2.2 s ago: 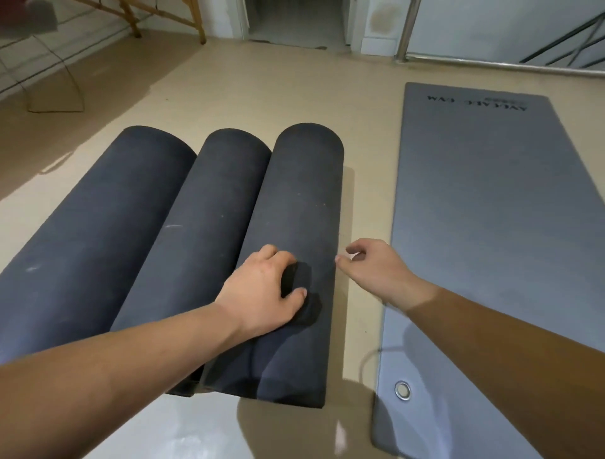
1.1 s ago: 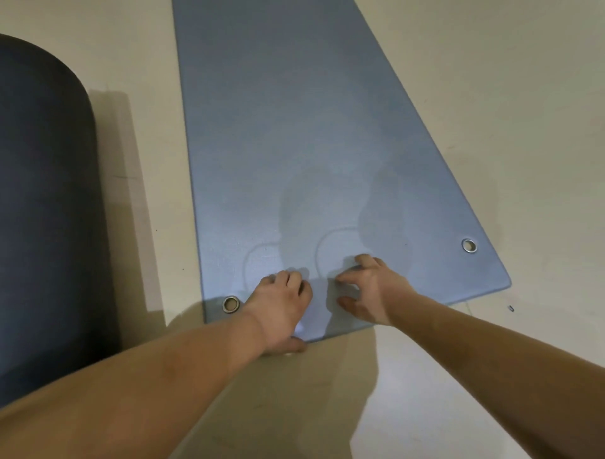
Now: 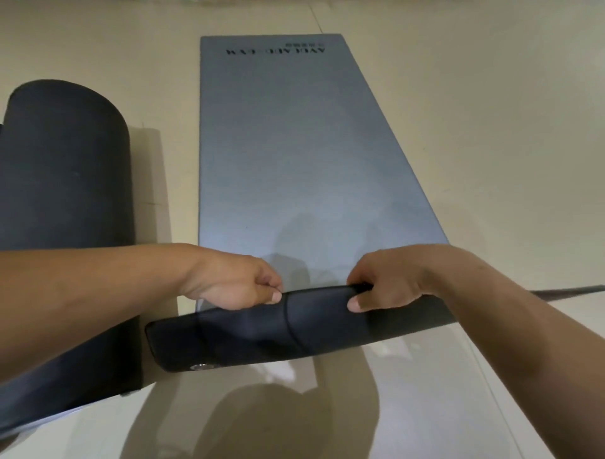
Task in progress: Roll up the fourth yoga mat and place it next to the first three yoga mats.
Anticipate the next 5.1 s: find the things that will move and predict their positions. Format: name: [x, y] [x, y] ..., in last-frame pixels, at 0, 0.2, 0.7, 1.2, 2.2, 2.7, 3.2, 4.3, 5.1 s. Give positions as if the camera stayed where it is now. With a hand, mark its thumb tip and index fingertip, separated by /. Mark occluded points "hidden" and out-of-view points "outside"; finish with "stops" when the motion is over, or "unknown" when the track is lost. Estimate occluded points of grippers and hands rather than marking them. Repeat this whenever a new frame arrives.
gray and black yoga mat with logo: [307, 203] [310, 209] [309, 204] [309, 202] [300, 218] [302, 225] [303, 220] [303, 209] [309, 224]
left hand: [275, 294]/[265, 309] [263, 256]/[259, 259] [285, 340]/[294, 257] [279, 315]/[291, 247] [268, 269]/[284, 241] [252, 315]/[284, 252] [246, 280]/[281, 217] [224, 277]/[247, 207] [244, 302]/[272, 228]
right hand: [346, 300]/[358, 302] [323, 256]/[335, 243] [304, 237]/[323, 220] [352, 304]/[336, 233] [329, 255]/[321, 224] [325, 288]/[317, 246] [313, 247]/[314, 200] [298, 257]/[292, 203] [321, 289]/[309, 233]

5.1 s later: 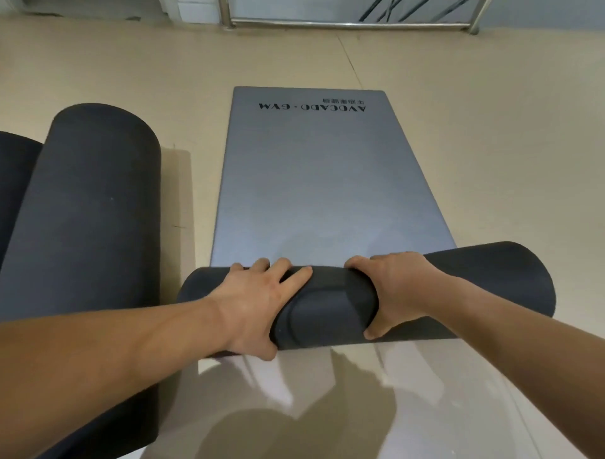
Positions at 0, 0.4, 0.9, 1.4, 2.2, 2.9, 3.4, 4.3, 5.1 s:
gray and black yoga mat with logo: [336, 256] [350, 268] [344, 244] [344, 233] [345, 266] [339, 248] [350, 301] [354, 268] [365, 294]
left hand: [279, 349]/[311, 267] [291, 341]/[320, 285] [289, 325]/[301, 247] [271, 298]/[292, 227] [276, 324]/[293, 251] [276, 331]/[285, 259] [267, 337]/[278, 257] [262, 337]/[279, 253] [260, 365]/[290, 270]
right hand: [364, 341]/[349, 274] [365, 364]/[351, 271] [355, 284]/[337, 220] [333, 295]/[324, 225] [342, 313]/[313, 239] [343, 316]/[314, 242] [357, 337]/[321, 281] [337, 343]/[309, 247] [361, 353]/[327, 263]

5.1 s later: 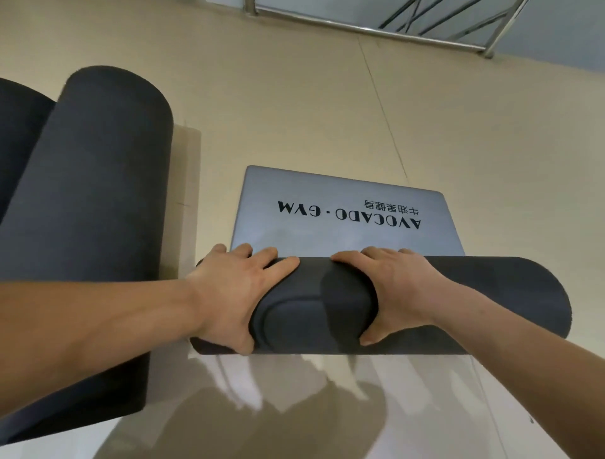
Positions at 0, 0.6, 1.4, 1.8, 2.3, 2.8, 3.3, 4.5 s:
gray and black yoga mat with logo: [369, 289] [396, 297] [408, 274] [409, 285] [397, 256] [380, 239] [374, 239] [375, 236]
left hand: [259, 345]/[298, 257] [295, 305]/[308, 239] [290, 331]/[298, 274] [297, 317]/[306, 279] [308, 331]/[305, 240] [289, 277]/[290, 219] [363, 322]/[328, 279] [371, 283]/[337, 222]
right hand: [359, 345]/[334, 255] [347, 337]/[346, 248] [351, 328]/[337, 240] [350, 312]/[352, 249] [333, 263]/[351, 246] [343, 269]/[376, 238] [384, 268]/[414, 250] [383, 273]/[417, 234]

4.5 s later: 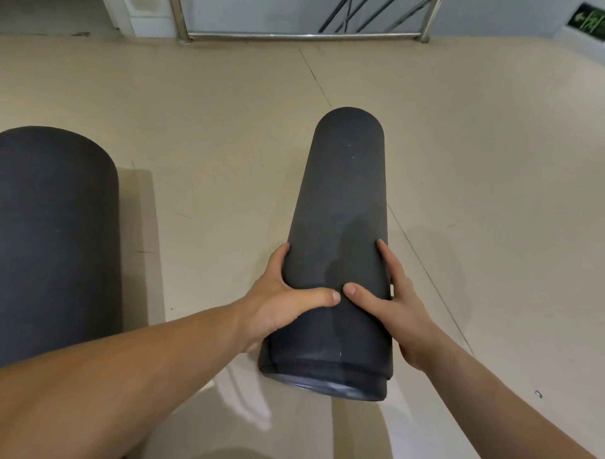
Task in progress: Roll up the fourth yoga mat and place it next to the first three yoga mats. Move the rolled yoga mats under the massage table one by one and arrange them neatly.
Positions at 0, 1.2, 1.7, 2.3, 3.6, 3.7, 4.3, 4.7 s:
gray and black yoga mat with logo: [336, 251] [290, 277] [230, 279] [173, 253] hidden hidden outside outside
left hand: [339, 302]/[297, 241] [281, 334]/[248, 280] [244, 355]/[192, 321] [165, 294]/[140, 259] unknown
right hand: [348, 291]/[378, 238] [303, 327]/[344, 271] [258, 329]/[281, 259] [203, 284]/[242, 225] unknown

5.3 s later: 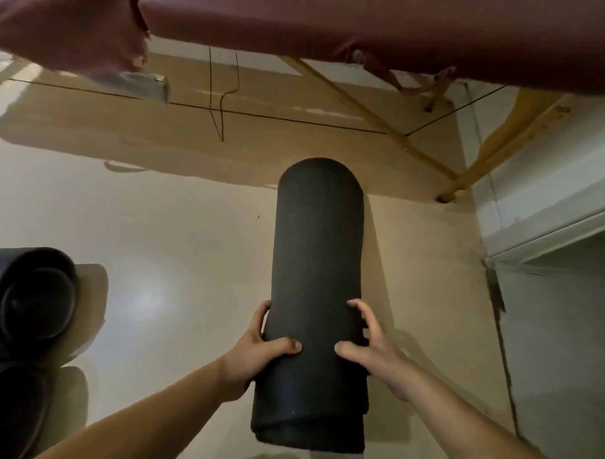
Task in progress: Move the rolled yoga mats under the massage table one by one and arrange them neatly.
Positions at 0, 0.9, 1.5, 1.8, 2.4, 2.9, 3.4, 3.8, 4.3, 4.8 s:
gray and black yoga mat with logo: [317, 298] [323, 293] [322, 283] [325, 271] [337, 250] [329, 247] [327, 244] [334, 250] [346, 210] [355, 194]
left hand: [306, 349]/[281, 305] [300, 320]/[279, 297] [310, 325]/[284, 292] [315, 315]/[282, 279] [332, 282]/[298, 249] [332, 280]/[329, 242] [330, 281]/[331, 243] [321, 322]/[338, 295] [336, 262]/[335, 229] [333, 239]/[330, 224]
right hand: [332, 343]/[345, 302] [329, 315]/[355, 275] [339, 304]/[362, 281] [343, 294]/[369, 268] [355, 268]/[370, 231] [333, 240]/[343, 226] [328, 227]/[336, 196] [341, 222]/[354, 195] [342, 267]/[351, 236] [362, 237]/[362, 211]

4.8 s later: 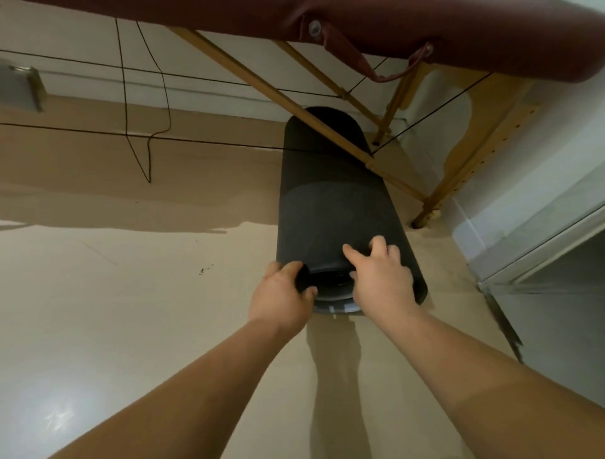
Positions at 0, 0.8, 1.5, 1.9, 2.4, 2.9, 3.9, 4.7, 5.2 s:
gray and black yoga mat with logo: [338, 208] [340, 192] [295, 204] stops
black rolled yoga mat: outside outside outside outside outside outside [95, 321] [127, 329] [175, 295]
left hand: [312, 284]/[304, 262] [292, 287]/[286, 252] [105, 312]/[114, 275] outside unknown
right hand: [350, 275]/[344, 239] [325, 277]/[326, 236] [131, 283]/[153, 270] outside outside outside [48, 402]/[123, 323] [133, 383]/[171, 316] [132, 357]/[152, 280]

